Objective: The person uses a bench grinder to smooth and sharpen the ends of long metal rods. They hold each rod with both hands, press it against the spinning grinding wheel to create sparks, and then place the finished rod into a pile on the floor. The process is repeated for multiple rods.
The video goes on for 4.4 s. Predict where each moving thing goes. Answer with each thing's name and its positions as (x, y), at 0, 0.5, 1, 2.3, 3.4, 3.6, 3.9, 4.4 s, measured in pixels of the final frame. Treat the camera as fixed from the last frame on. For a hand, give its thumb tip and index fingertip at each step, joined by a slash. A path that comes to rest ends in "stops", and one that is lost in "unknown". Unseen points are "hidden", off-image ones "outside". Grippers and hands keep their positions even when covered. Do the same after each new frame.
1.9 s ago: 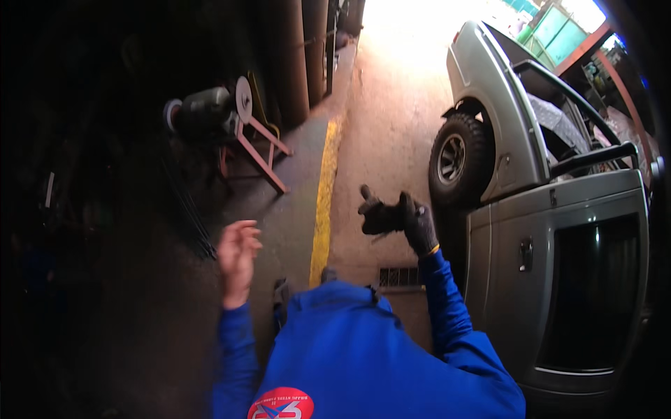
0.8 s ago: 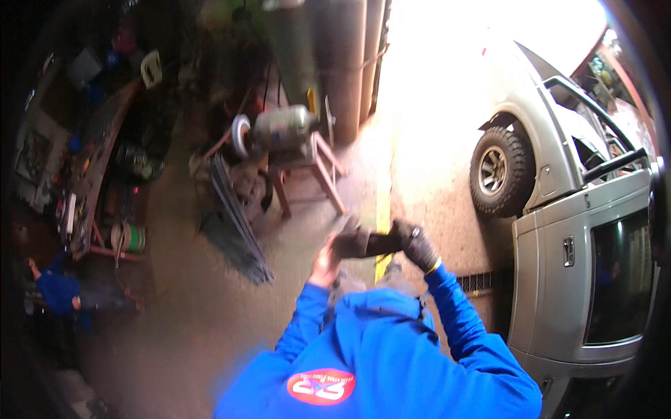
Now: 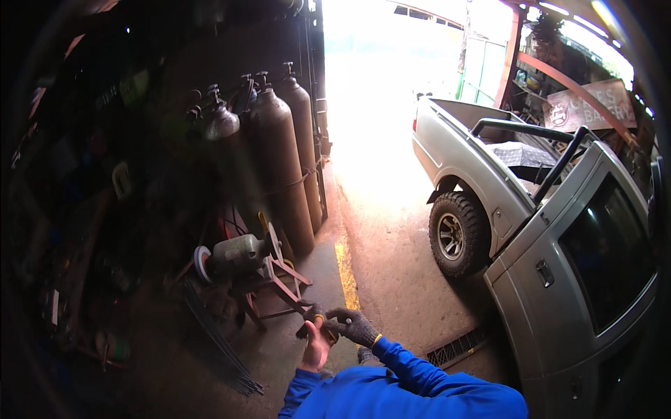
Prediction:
left hand: (304, 321)/(332, 312) (328, 319)/(329, 320) (315, 299)/(330, 294) (324, 297)/(322, 282) (284, 282)/(316, 261) (291, 276)/(324, 257) (297, 279)/(328, 260) (275, 284)/(297, 259)
right hand: (329, 324)/(328, 315) (337, 313)/(333, 314) (328, 324)/(324, 323) (330, 324)/(325, 324) (341, 312)/(336, 318) (334, 311)/(329, 311) (334, 312)/(330, 314) (327, 315)/(327, 323)

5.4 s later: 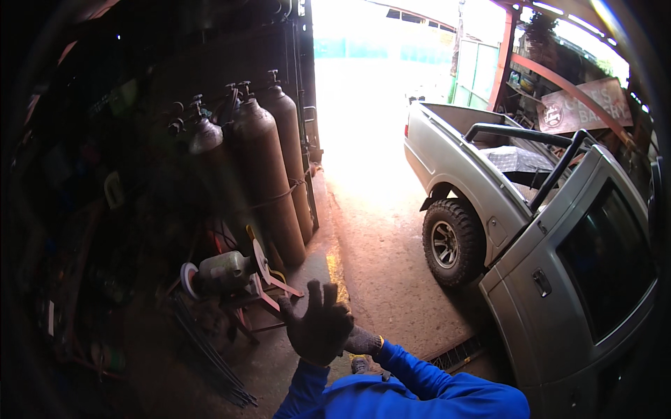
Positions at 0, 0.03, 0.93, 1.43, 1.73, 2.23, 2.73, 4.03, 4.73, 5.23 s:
long ribbed metal rod: (348, 336) (349, 336) (344, 332) (332, 336) (327, 338) (328, 344) (326, 340) (309, 296) (354, 323) (356, 327)
left hand: (282, 300)/(311, 281) (282, 300)/(310, 282) (238, 293)/(273, 259) (229, 298)/(251, 262) (253, 292)/(249, 266) (306, 311)/(275, 286) (243, 317)/(257, 276) (301, 286)/(317, 287) (316, 307)/(339, 302) (305, 304)/(324, 302)
right hand: (329, 344)/(320, 330) (331, 344)/(321, 330) (326, 327)/(316, 328) (314, 339)/(310, 343) (308, 336)/(304, 339) (308, 347)/(305, 352) (308, 337)/(307, 343) (348, 328)/(347, 294) (411, 351)/(411, 353) (409, 355)/(412, 355)

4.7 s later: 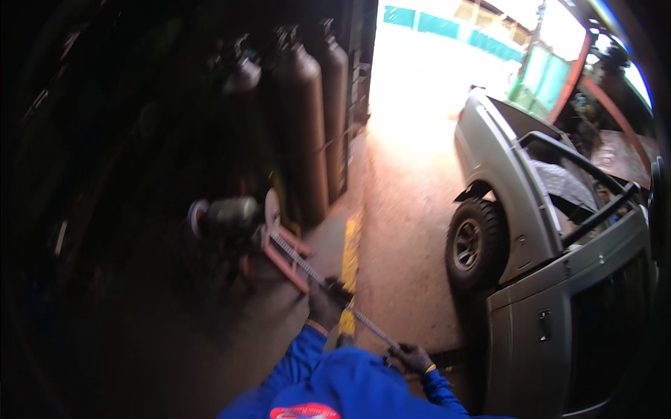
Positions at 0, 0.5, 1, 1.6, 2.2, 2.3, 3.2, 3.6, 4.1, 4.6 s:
long ribbed metal rod: (344, 304) (346, 307) (334, 312) (331, 316) (338, 316) (337, 316) (341, 310) stops
left hand: (309, 277)/(335, 279) (302, 268)/(322, 272) (298, 262)/(314, 270) (287, 254)/(297, 262) stops
right hand: (392, 350)/(392, 351) (389, 353)/(391, 354) (367, 353)/(364, 356) (360, 349)/(358, 352) (363, 343)/(363, 343) (363, 343)/(364, 342) (366, 341)/(370, 331) (368, 340)/(373, 332) stops

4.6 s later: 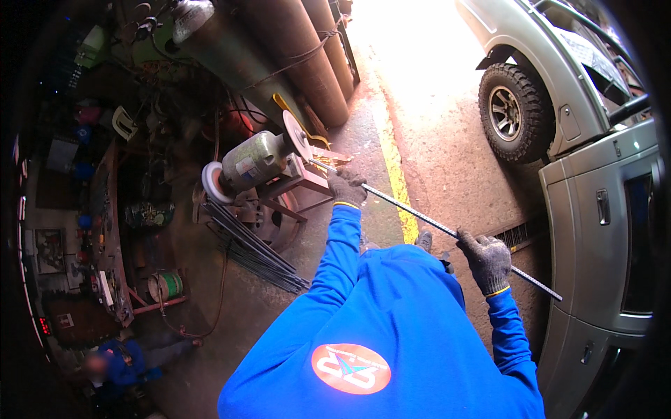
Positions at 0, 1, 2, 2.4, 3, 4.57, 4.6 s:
right hand: (464, 246)/(464, 233) (470, 242)/(468, 231) (472, 234)/(476, 224) (457, 257)/(462, 271) (461, 244)/(466, 254) (466, 244)/(477, 242) (465, 246)/(476, 245)

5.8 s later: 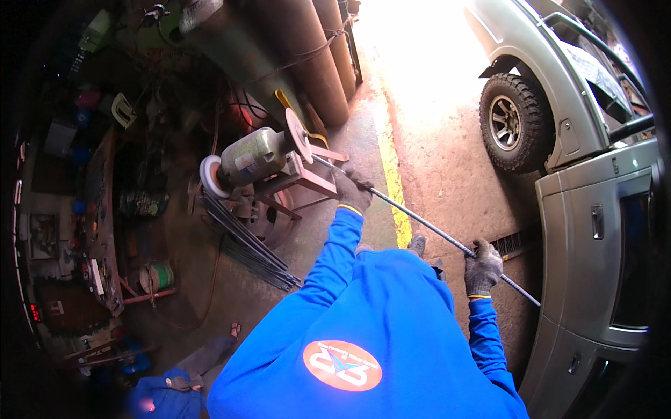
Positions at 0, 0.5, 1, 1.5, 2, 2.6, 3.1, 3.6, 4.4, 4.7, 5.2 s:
long ribbed metal rod: (419, 219) (467, 223) (480, 224) (428, 202) (412, 180) (412, 175) (402, 139) stops
left hand: (335, 165)/(349, 174) (478, 202)/(485, 212) (502, 211)/(503, 209) (397, 161)/(399, 184) (385, 141)/(386, 159) (356, 156)/(366, 156) (342, 151)/(350, 149) stops
right hand: (471, 247)/(478, 246) (464, 260)/(469, 258) (466, 263)/(468, 261) (470, 231)/(470, 239) (462, 205)/(461, 220) (455, 186)/(461, 190) (432, 134)/(443, 134) (430, 132)/(441, 133) (431, 135)/(440, 136) stops

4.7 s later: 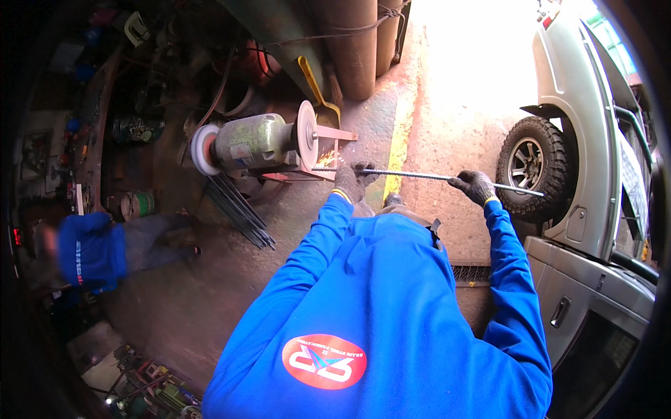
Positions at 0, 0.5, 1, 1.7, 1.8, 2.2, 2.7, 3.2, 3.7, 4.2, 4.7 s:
long ribbed metal rod: (420, 175) (422, 178) (418, 183) (423, 183) (423, 185) (417, 191) (430, 178) (498, 220) (472, 218) (450, 200) (409, 218)
left hand: (349, 157)/(358, 162) (349, 161)/(362, 163) (348, 162)/(362, 165) (349, 160)/(358, 166) (350, 162)/(359, 166) (350, 162)/(357, 167) (410, 159)/(410, 146) (445, 232)/(446, 219) (476, 198)/(478, 209) (450, 157)/(454, 191) (404, 177)/(407, 201)
right hand: (451, 182)/(461, 183) (452, 186)/(461, 186) (449, 192)/(458, 193) (453, 192)/(464, 193) (452, 195)/(463, 197) (447, 203)/(455, 205) (456, 204)/(460, 206) (515, 212)/(497, 214) (494, 225)/(483, 231) (479, 234)/(458, 248) (434, 280)/(438, 282)

